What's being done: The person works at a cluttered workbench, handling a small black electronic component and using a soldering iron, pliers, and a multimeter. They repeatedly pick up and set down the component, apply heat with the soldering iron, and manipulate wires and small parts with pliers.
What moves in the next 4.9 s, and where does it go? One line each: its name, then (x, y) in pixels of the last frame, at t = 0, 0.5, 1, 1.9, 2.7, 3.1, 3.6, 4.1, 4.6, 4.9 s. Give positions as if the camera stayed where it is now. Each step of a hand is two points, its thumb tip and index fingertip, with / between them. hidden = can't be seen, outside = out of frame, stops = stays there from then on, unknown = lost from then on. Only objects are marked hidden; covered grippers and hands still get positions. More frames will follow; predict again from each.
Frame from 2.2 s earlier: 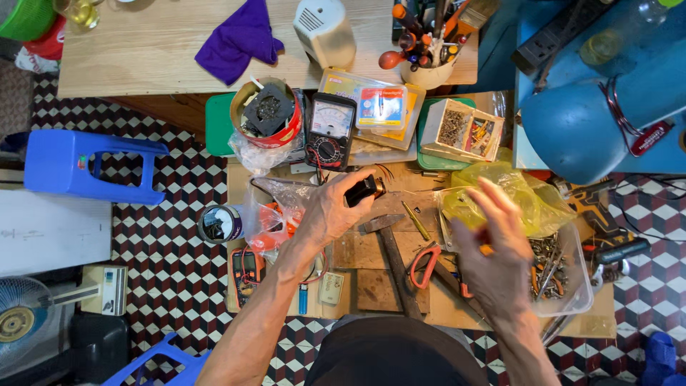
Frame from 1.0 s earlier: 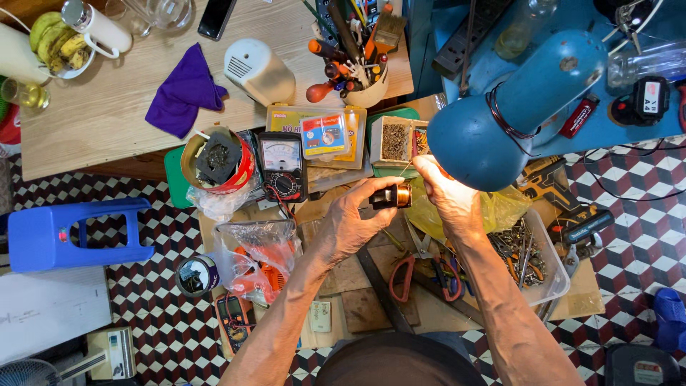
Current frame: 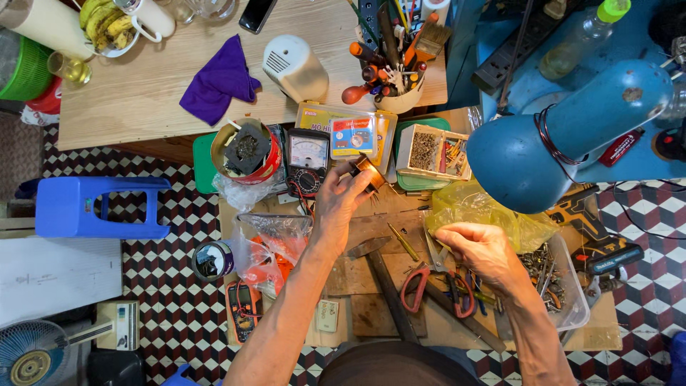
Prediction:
small black coil bobbin: (367, 174) (360, 210) (357, 237) (365, 261) (392, 258) (402, 257) (405, 260) (402, 260) (399, 265) (395, 268)
thin copper wire: (407, 209) (437, 205) (432, 224) (438, 239) (411, 247) (423, 246) (425, 246) (424, 247) (419, 250) (416, 252)
left hand: (366, 175)/(360, 162) (367, 221)/(373, 201) (360, 248)/(375, 229) (365, 276)/(381, 251) (391, 273)/(395, 241) (407, 270)/(404, 241) (410, 271)/(409, 245) (407, 272)/(405, 246) (402, 276)/(403, 252) (395, 281)/(397, 250)
right hand: (443, 235)/(436, 236) (502, 204)/(495, 202) (500, 206)/(493, 206) (507, 198)/(501, 201) (416, 250)/(416, 236) (432, 245)/(431, 238) (431, 249)/(429, 242) (431, 256)/(431, 239) (425, 252)/(422, 247) (422, 252)/(418, 251)

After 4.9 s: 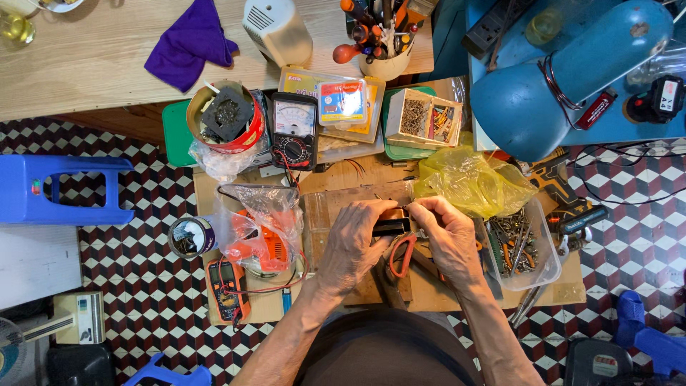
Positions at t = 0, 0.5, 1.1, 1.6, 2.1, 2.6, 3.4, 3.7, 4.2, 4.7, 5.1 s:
small black coil bobbin: (391, 224) (395, 223) (382, 226) (374, 235) (310, 221) (322, 240) (322, 240) (322, 240) (322, 240) hidden hidden
thin copper wire: (409, 209) (417, 209) (399, 209) (401, 216) (427, 218) (420, 226) (410, 221) (381, 238) (387, 243) (417, 264) (419, 262)
left hand: (389, 238)/(393, 206) (396, 235)/(398, 205) (380, 239)/(383, 208) (386, 252)/(385, 219) (325, 234)/(317, 216) (347, 236)/(327, 216) (389, 227)/(407, 225) (356, 227)/(376, 230) (358, 212)/(381, 214) (375, 249)/(398, 261) (377, 248)/(405, 256)
right hand: (415, 210)/(409, 211) (427, 210)/(415, 216) (408, 214)/(402, 215) (417, 204)/(412, 216) (435, 216)/(431, 229) (433, 246)/(430, 227) (407, 257)/(419, 220) (405, 253)/(400, 250) (395, 251)/(392, 244) (422, 255)/(421, 247) (422, 253)/(418, 248)

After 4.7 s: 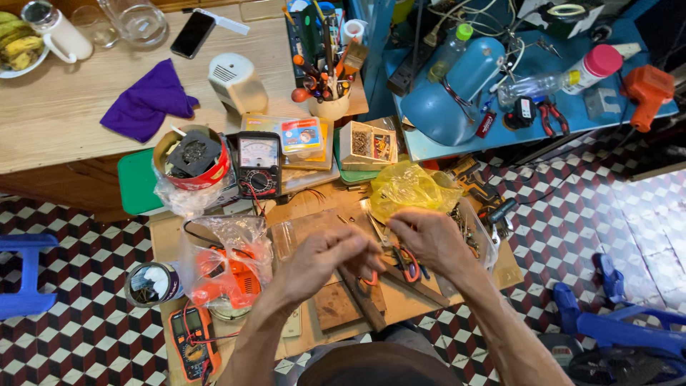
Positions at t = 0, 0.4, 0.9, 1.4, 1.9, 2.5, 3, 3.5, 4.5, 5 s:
thin copper wire: (383, 236) (384, 231) (379, 221) (362, 217) (372, 211) (379, 210) (345, 204) (378, 228) (357, 203) (358, 187)
left hand: (349, 225)/(368, 234) (351, 220)/(373, 227) (363, 218)/(376, 225) (357, 190)/(373, 186) (362, 197)/(382, 198) (374, 193)/(388, 193) (350, 194)/(372, 190) (365, 212)/(381, 217) (349, 184)/(371, 186) (356, 181)/(366, 162)
right hand: (385, 229)/(383, 227) (385, 224)/(381, 226) (393, 224)/(386, 223) (390, 230)/(380, 229) (390, 208)/(382, 212) (399, 213)/(390, 214) (374, 229)/(364, 226) (389, 196)/(384, 193) (376, 197)/(376, 193) (370, 217)/(360, 217)

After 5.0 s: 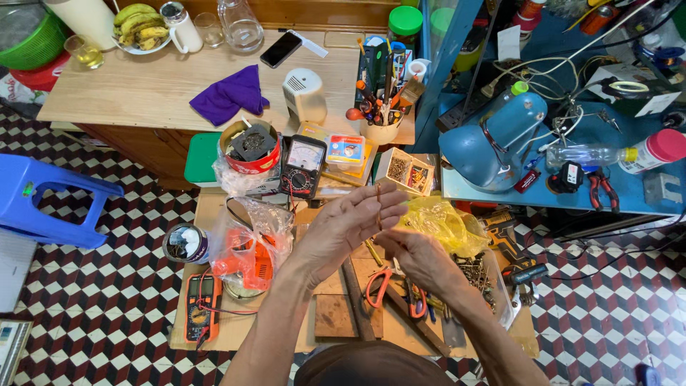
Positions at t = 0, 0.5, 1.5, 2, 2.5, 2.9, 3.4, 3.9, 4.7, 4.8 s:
thin copper wire: (379, 209) (372, 215) (373, 219) (391, 243) (378, 262) (360, 229) (379, 232) (393, 237) (419, 240) (418, 235)
left hand: (375, 200)/(391, 188) (365, 194)/(387, 196) (372, 194)/(398, 208) (385, 220)/(402, 229) (371, 238)/(389, 256) (351, 210)/(378, 220) (368, 208)/(393, 214) (387, 213)/(410, 224) (412, 217)/(428, 222) (412, 212)/(429, 215)
right hand: (385, 241)/(376, 239) (382, 247)/(380, 244) (402, 216)/(397, 216) (414, 236)/(420, 243) (400, 215)/(398, 212) (380, 249)/(378, 246) (382, 277)/(385, 275) (403, 271)/(405, 271) (422, 269)/(424, 266) (425, 271)/(421, 266)

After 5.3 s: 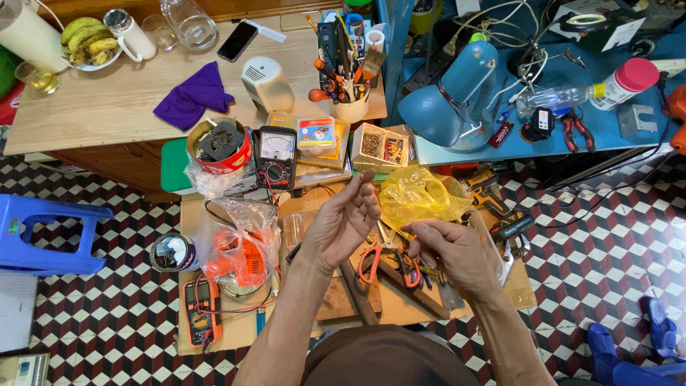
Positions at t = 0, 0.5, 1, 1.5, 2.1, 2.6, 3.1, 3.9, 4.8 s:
thin copper wire: (370, 202) (382, 211) (354, 205) (371, 220) (370, 218) (379, 223) (388, 195) stops
left hand: (352, 179)/(370, 173) (362, 198)/(381, 202) (337, 190)/(353, 186) (349, 200)/(368, 202) (350, 197)/(369, 216) (361, 186)/(379, 213) (381, 206)/(387, 206) (375, 201)/(378, 205) (372, 198)/(380, 201)
right hand: (419, 228)/(404, 231) (419, 182)/(412, 187) (446, 222)/(437, 217) (383, 223)/(374, 221) (378, 222)/(373, 227) (390, 220)/(386, 224) (398, 202)/(394, 205) stops

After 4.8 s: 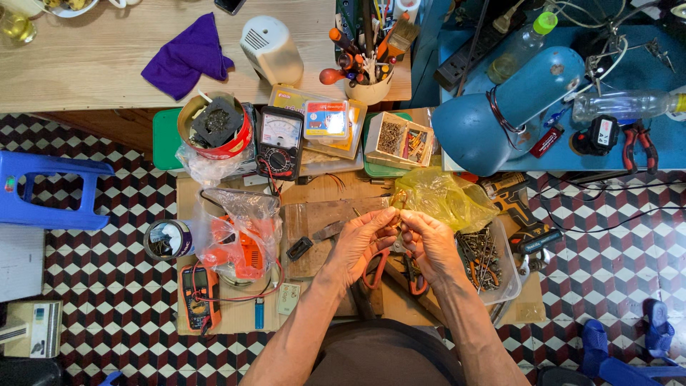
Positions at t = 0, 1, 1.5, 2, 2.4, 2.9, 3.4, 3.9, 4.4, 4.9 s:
right hand: (410, 215)/(404, 216) (406, 217)/(404, 221) (400, 218)/(395, 222) (399, 217)/(392, 219) (399, 217)/(393, 215) (398, 216)/(391, 219) (399, 215)/(390, 215) (406, 211)/(399, 213) stops

